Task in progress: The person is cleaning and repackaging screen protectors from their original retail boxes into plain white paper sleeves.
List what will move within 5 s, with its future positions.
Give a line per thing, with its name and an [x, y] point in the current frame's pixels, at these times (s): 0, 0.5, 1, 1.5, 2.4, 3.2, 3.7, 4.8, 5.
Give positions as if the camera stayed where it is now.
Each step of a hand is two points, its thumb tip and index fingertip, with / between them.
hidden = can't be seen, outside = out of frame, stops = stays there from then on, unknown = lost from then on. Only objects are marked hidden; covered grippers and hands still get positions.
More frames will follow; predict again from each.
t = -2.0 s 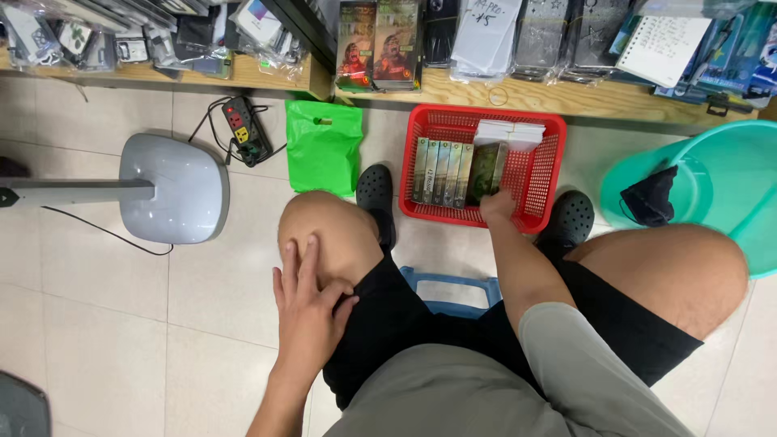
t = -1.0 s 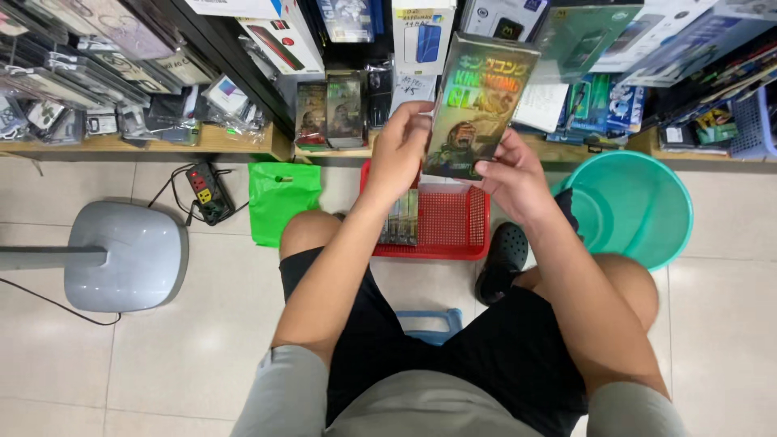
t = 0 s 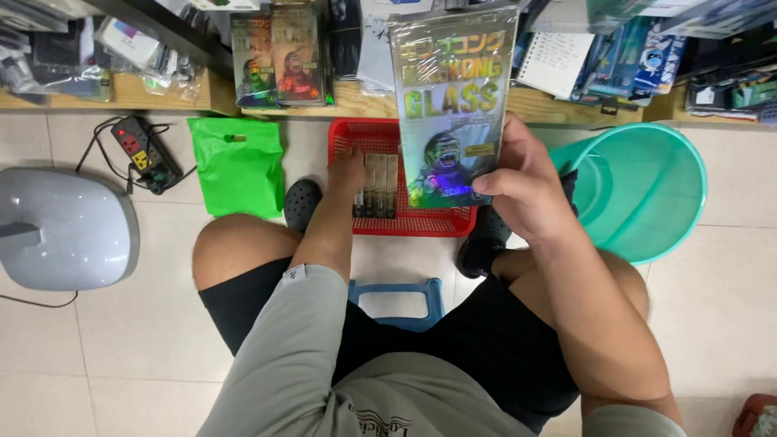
holographic King Kong Glass box: [453, 109] [454, 123] [464, 147] [481, 153] [473, 144] [464, 161] [462, 157] [490, 132] [515, 126]
red plastic basket: [403, 180] [403, 180] [403, 180] [403, 180] [403, 180] [403, 180] [403, 180] [403, 180] [419, 204]
slim gold screen protector box: [369, 186] [364, 200] [372, 208] [376, 219] [379, 216] [392, 236] [383, 213] [385, 207] [377, 223]
left hand: [359, 170]/[357, 149] [370, 193]/[360, 159] [379, 200]/[368, 175] [374, 198]/[370, 199] [365, 199]/[360, 192] [351, 201]/[379, 208] [351, 180]/[365, 164] [371, 236]/[373, 201] [421, 262]/[430, 234]
right hand: [470, 189]/[470, 129] [482, 183]/[481, 140] [493, 204]/[495, 165] [505, 205]/[509, 165] [497, 186]/[499, 146] [488, 192]/[484, 155] [484, 190]/[483, 148] [507, 182]/[516, 144] [520, 186]/[535, 145]

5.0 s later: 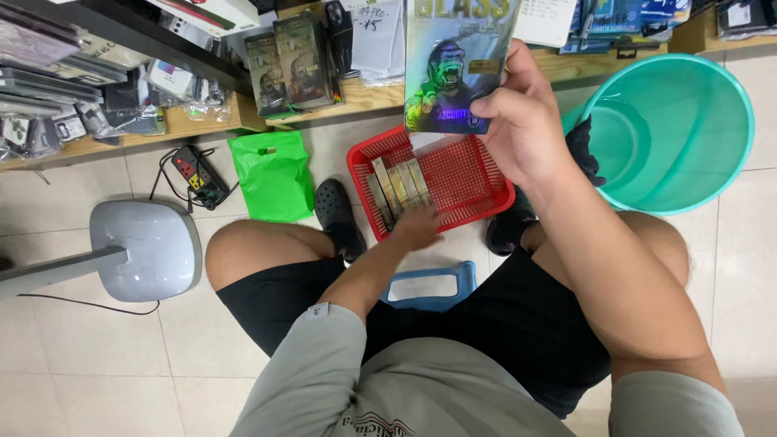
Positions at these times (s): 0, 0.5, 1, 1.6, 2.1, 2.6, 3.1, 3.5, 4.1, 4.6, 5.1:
holographic King Kong Glass box: [459, 51] [448, 33] [446, 3] [411, 3] [351, 99] [301, 105] [305, 115] [309, 118] [352, 165] [356, 149] [275, 150]
dark grey cloth: [583, 151] [583, 151] [583, 151] [583, 151] [583, 151] [583, 151] [583, 156] [611, 117] [456, 70] [427, 148] [449, 113]
red plastic basket: [430, 177] [419, 169] [393, 185] stops
left hand: [444, 238]/[451, 210] [406, 217]/[410, 213] [441, 242]/[427, 221] [316, 61]/[328, 29] [311, 102]/[343, 79] [230, 109]/[317, 36] [250, 112]/[331, 54] [266, 110]/[333, 55] [300, 179]/[380, 133] [309, 158]/[372, 110] [206, 157]/[294, 79]
right hand: [478, 110]/[484, 67] [464, 115]/[461, 44] [467, 89]/[472, 45] [432, 96]/[441, 43] [364, 168]/[360, 121] [675, 14]/[680, 3] [586, 189]/[571, 158] [629, 114]/[658, 89] [464, 79]/[481, 11] [417, 121]/[392, 115] [505, 78]/[497, 81]

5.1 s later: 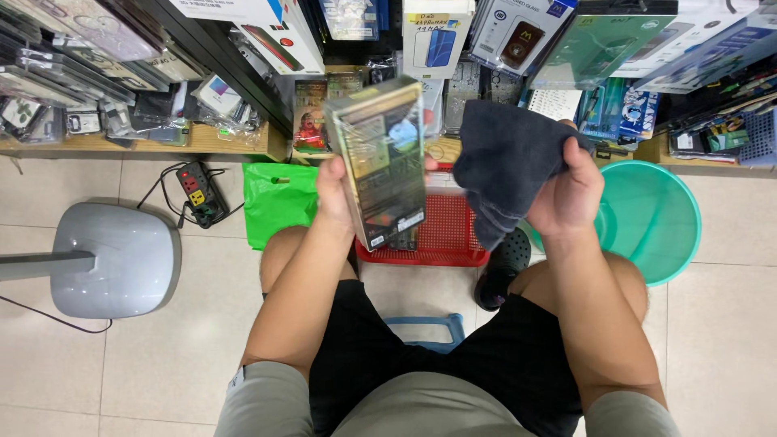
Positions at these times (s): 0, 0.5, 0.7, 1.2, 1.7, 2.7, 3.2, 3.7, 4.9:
holographic King Kong Glass box: [380, 164] [435, 188] [441, 216] [403, 150] [444, 224] [435, 208] [432, 186] [431, 157] [433, 231]
dark grey cloth: [507, 164] [484, 174] [479, 160] [408, 227] [465, 153] [458, 171] [504, 155] [431, 206] [447, 185]
left hand: [329, 157]/[406, 112] [410, 167]/[451, 156] [436, 183]/[468, 187] [358, 123]/[429, 139] [450, 179]/[491, 183] [431, 161]/[460, 149] [416, 144]/[408, 125] [424, 151]/[408, 109] [423, 152]/[413, 115]
right hand: [570, 143]/[561, 144] [473, 217]/[496, 210] [440, 216]/[479, 194] [392, 280]/[378, 236] [446, 197]/[453, 145] [443, 212]/[447, 161] [537, 163]/[523, 148] [441, 261]/[415, 211] [445, 229]/[428, 187]

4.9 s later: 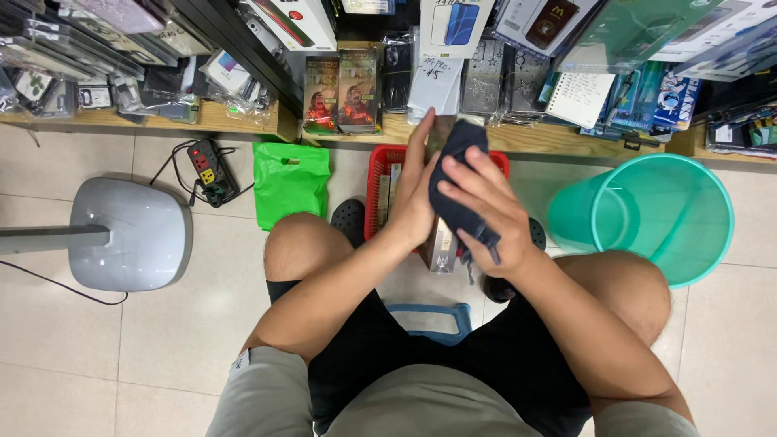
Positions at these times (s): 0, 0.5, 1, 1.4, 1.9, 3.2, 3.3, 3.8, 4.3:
holographic King Kong Glass box: [444, 231] [440, 177] [451, 140] [465, 204] [402, 131] [450, 149] [469, 160] [427, 150] [441, 124]
dark grey cloth: [461, 185] [540, 145] [448, 200] [507, 170] [483, 203] [496, 183] [516, 174] [493, 184] [450, 184]
left hand: [437, 146]/[429, 104] [430, 128]/[459, 137] [426, 143]/[421, 124] [474, 206]/[477, 160] [379, 129]/[359, 84] [452, 155]/[407, 108] [471, 172]/[433, 124] [420, 120]/[377, 85] [400, 124]/[434, 127]
right hand: [457, 232]/[441, 185] [549, 147]/[528, 121] [443, 269]/[410, 209] [505, 167]/[499, 116] [510, 185]/[507, 155] [491, 139]/[471, 164] [532, 123]/[509, 130] [522, 149]/[506, 153] [421, 280]/[404, 226]

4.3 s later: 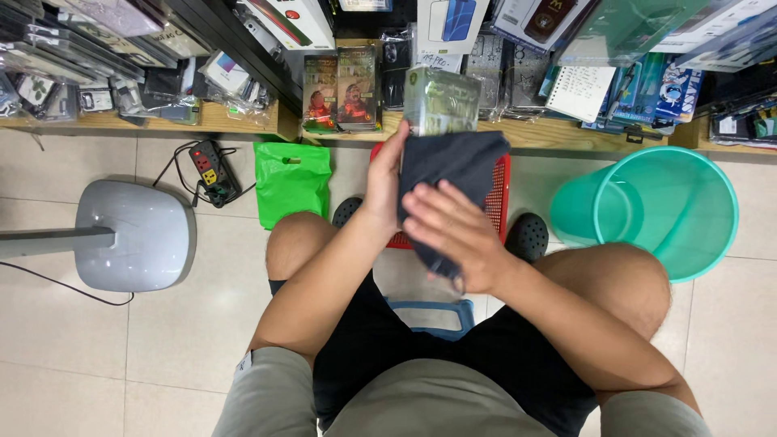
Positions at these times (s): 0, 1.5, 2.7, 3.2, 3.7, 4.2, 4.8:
holographic King Kong Glass box: [441, 121] [450, 135] [380, 129] [386, 135] [452, 145] [466, 201] [453, 188]
dark grey cloth: [449, 182] [462, 190] [444, 163] [452, 171] [518, 162] [507, 219] [492, 211]
left hand: [399, 123]/[433, 125] [422, 148]/[455, 138] [338, 107]/[382, 95] [343, 107]/[389, 98] [436, 195]/[440, 116] [455, 253]/[490, 198] [460, 231]/[488, 177]
right hand: [422, 279]/[404, 225] [431, 242]/[417, 197] [436, 214]/[408, 187] [429, 228]/[404, 195] [553, 131]/[530, 125] [504, 292]/[499, 256] [487, 283]/[468, 257]

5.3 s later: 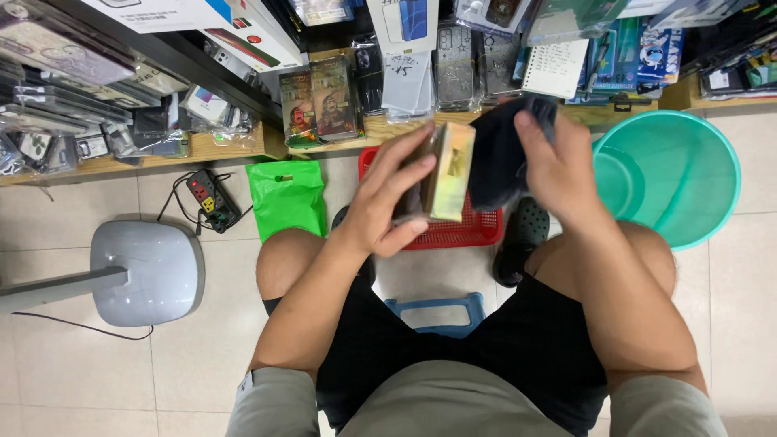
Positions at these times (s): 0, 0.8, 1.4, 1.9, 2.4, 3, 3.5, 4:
holographic King Kong Glass box: [442, 174] [428, 153] [403, 149] [406, 175] [438, 164] [459, 169] [416, 161] [412, 162]
dark grey cloth: [504, 148] [582, 183] [579, 183] hidden hidden hidden [558, 202] [558, 202]
left hand: [422, 223]/[438, 164] [416, 200]/[419, 131] [367, 148]/[368, 102] [379, 197]/[402, 123] [441, 204]/[429, 140] [453, 198]/[440, 131] [416, 176]/[408, 143] [415, 173]/[416, 152]
right hand: [517, 109]/[506, 128] [595, 172]/[595, 167] [588, 195]/[600, 179] [505, 116]/[501, 98] [658, 66]/[647, 68] [495, 171]/[492, 158] [434, 189]/[455, 169] [434, 187]/[458, 164]

